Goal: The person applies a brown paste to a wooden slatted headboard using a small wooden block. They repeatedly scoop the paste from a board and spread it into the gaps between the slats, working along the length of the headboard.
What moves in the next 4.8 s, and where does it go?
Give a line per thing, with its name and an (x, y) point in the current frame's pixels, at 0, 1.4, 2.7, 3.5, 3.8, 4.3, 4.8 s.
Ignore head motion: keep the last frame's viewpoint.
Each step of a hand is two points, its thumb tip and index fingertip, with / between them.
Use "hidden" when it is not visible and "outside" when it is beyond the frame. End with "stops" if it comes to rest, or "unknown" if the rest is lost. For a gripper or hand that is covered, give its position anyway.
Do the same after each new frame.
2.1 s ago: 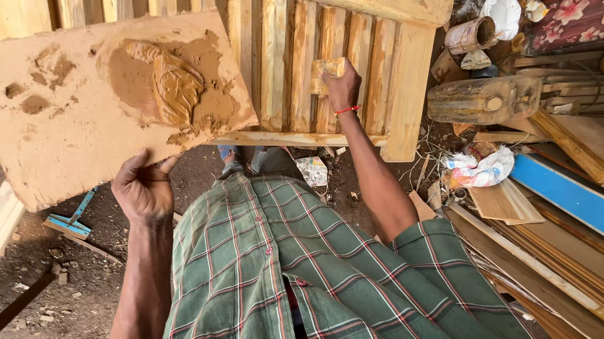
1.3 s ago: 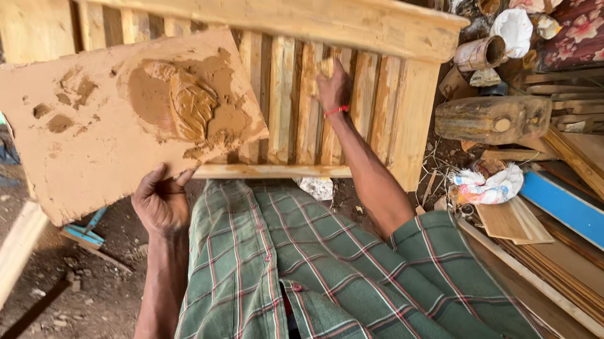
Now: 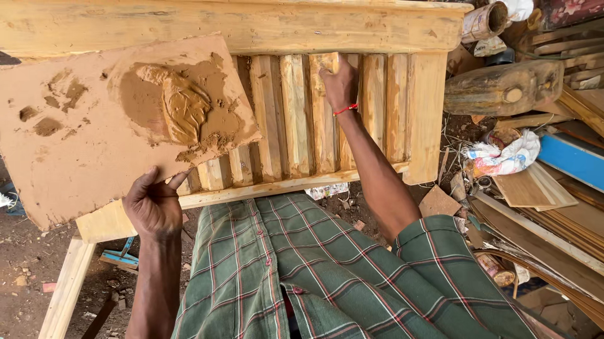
tan board with brown paste: (121, 127) (92, 145) (58, 159) (66, 157) (62, 157) (53, 167) (53, 168)
small flat scraper block: (325, 70) (307, 69) (240, 96) (240, 93) (237, 81) (246, 80) (275, 86)
left hand: (148, 173)/(149, 173) (130, 186)/(128, 186) (99, 195)/(97, 196) (104, 194)/(102, 194) (100, 197)/(99, 198) (98, 203)/(96, 203) (93, 203)/(92, 204)
right hand: (319, 69)/(321, 57) (306, 66)/(309, 54) (252, 103)/(235, 82) (258, 95)/(235, 79) (261, 94)/(237, 76) (254, 80)/(234, 57) (272, 93)/(276, 95)

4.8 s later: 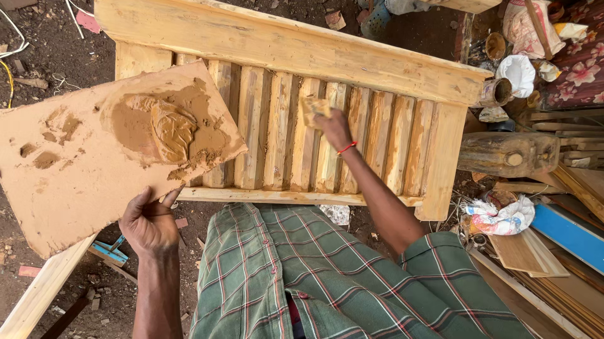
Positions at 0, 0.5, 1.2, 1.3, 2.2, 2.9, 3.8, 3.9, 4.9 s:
tan board with brown paste: (113, 153) (57, 187) (52, 252) (51, 248) (75, 243) (81, 241) (79, 240) (79, 235) (84, 229)
small flat scraper block: (316, 112) (284, 114) (242, 103) (238, 82) (242, 76) (241, 110) (250, 132) (249, 142) (253, 111)
left hand: (139, 193)/(140, 193) (93, 229)/(93, 227) (93, 280)/(93, 278) (94, 275)/(95, 272) (115, 267)/(115, 266) (119, 264)/(119, 260) (115, 263)/(114, 255) (116, 261)/(115, 254) (120, 256)/(121, 252)
right hand: (313, 118)/(314, 120) (285, 119)/(290, 118) (245, 106)/(240, 99) (244, 87)/(241, 75) (241, 76)/(233, 60) (237, 113)/(229, 98) (243, 138)/(242, 130) (243, 142)/(240, 135) (252, 119)/(248, 110)

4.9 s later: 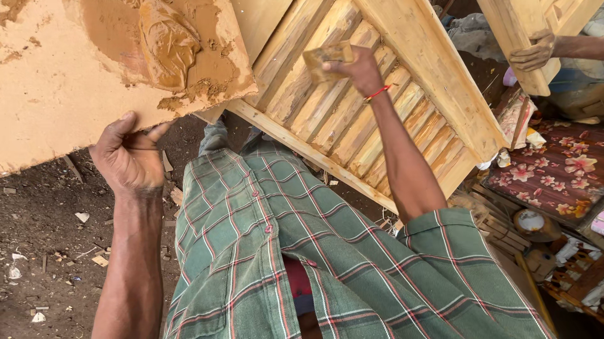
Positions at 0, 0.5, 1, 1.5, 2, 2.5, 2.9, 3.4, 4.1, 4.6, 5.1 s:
tan board with brown paste: (99, 61) (100, 70) (79, 59) (77, 47) outside outside outside outside outside outside outside
small flat scraper block: (327, 62) (325, 52) (282, 73) (284, 74) (284, 84) (297, 57) (278, 85) (347, 1) (325, 12) (311, 18) outside
left hand: (124, 119)/(128, 116) (126, 124)/(127, 120) (113, 120)/(116, 119) (114, 111)/(118, 109) (88, 37)/(89, 35) (68, 7)/(69, 6) (59, 5)/(59, 6) (59, 10)/(62, 7) (55, 1)/(58, 0) outside outside
right hand: (323, 69)/(323, 57) (312, 59)/(314, 46) (286, 77)/(279, 69) (300, 81)/(285, 60) (287, 104)/(280, 75) (300, 85)/(286, 49) (285, 88)/(280, 67) outside outside (308, 28)/(309, 11) outside

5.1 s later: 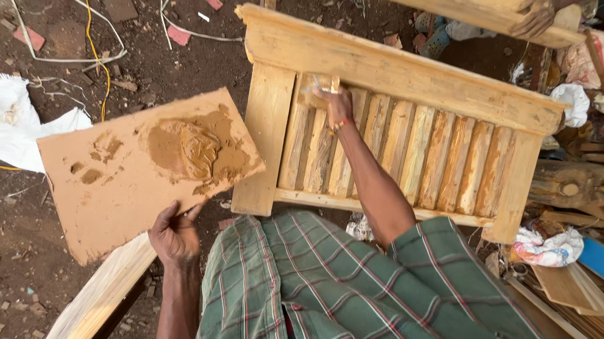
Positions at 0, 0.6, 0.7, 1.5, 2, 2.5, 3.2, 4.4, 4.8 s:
tan board with brown paste: (149, 169) (148, 168) (147, 167) (152, 168) (154, 162) (162, 160) (182, 154) (196, 158) (292, 160)
small flat scraper block: (318, 91) (310, 90) (307, 91) (303, 113) (305, 141) (304, 158) (308, 170) (341, 168) (440, 205)
left hand: (169, 206)/(169, 205) (167, 202)/(166, 202) (166, 202)/(166, 201) (171, 201)/(170, 201) (175, 200)/(176, 202) (181, 201)/(182, 202) (195, 195)/(198, 196) (209, 194)/(211, 193) (281, 199)/(285, 196)
right hand: (315, 93)/(319, 86) (312, 92)/(314, 83) (306, 91)/(309, 84) (307, 110)/(313, 104) (307, 138)/(318, 137) (306, 156)/(307, 149) (307, 169)/(311, 169) (345, 169)/(341, 159) (442, 211)/(435, 201)

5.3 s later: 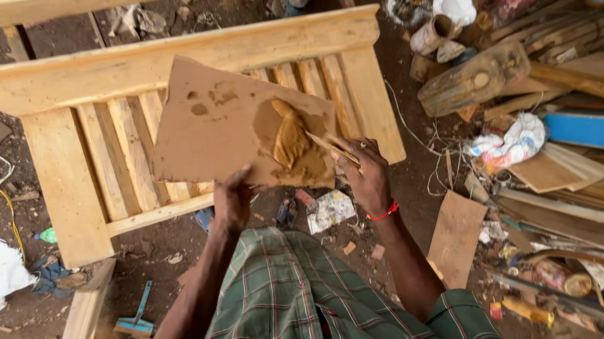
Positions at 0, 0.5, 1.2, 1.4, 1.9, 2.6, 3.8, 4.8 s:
tan board with brown paste: (243, 127) (286, 115) (243, 125) (234, 122) (204, 138) (216, 128) (215, 142) (215, 155)
small flat scraper block: (332, 149) (270, 173) (417, 133) (433, 151) (406, 151) (360, 139) (350, 65) (283, 69)
left hand: (244, 166)/(250, 165) (283, 162)/(288, 152) (222, 151)/(233, 142) (205, 150)/(223, 140) (191, 152)/(204, 145) (204, 142)/(214, 140) (211, 157)/(218, 152) (212, 173)/(219, 168)
right hand: (340, 156)/(338, 141) (290, 164)/(270, 157) (433, 140)/(430, 134) (445, 161)/(445, 153) (414, 159)/(414, 154) (362, 133)/(368, 142) (352, 62)/(354, 64) (287, 57)/(291, 54)

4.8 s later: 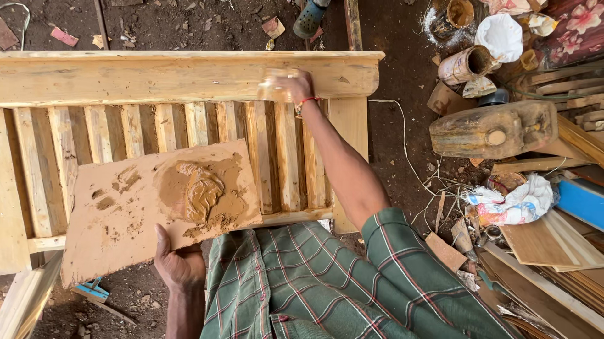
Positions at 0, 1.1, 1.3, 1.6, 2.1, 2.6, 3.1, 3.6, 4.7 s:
tan board with brown paste: (162, 205) (153, 213) (157, 210) (156, 208) (158, 205) (158, 202) (154, 202) (170, 198) (164, 199)
small flat scraper block: (277, 87) (295, 81) (294, 82) (289, 75) (288, 73) hidden hidden hidden hidden
left hand: (153, 230)/(166, 220) (150, 234)/(163, 223) (152, 232)/(162, 221) (154, 230)/(165, 219) (152, 229)/(163, 220) (153, 225)/(165, 217) (152, 225)/(165, 218) (165, 221)/(177, 212) (162, 226)/(171, 217)
right hand: (285, 75)/(291, 70) (305, 87)/(291, 73) (303, 88)/(289, 71) (294, 87)/(285, 72) (296, 86)/(284, 69) (327, 95)/(315, 78) (345, 98)/(329, 78) (338, 95)/(328, 79) (272, 79)/(259, 82)

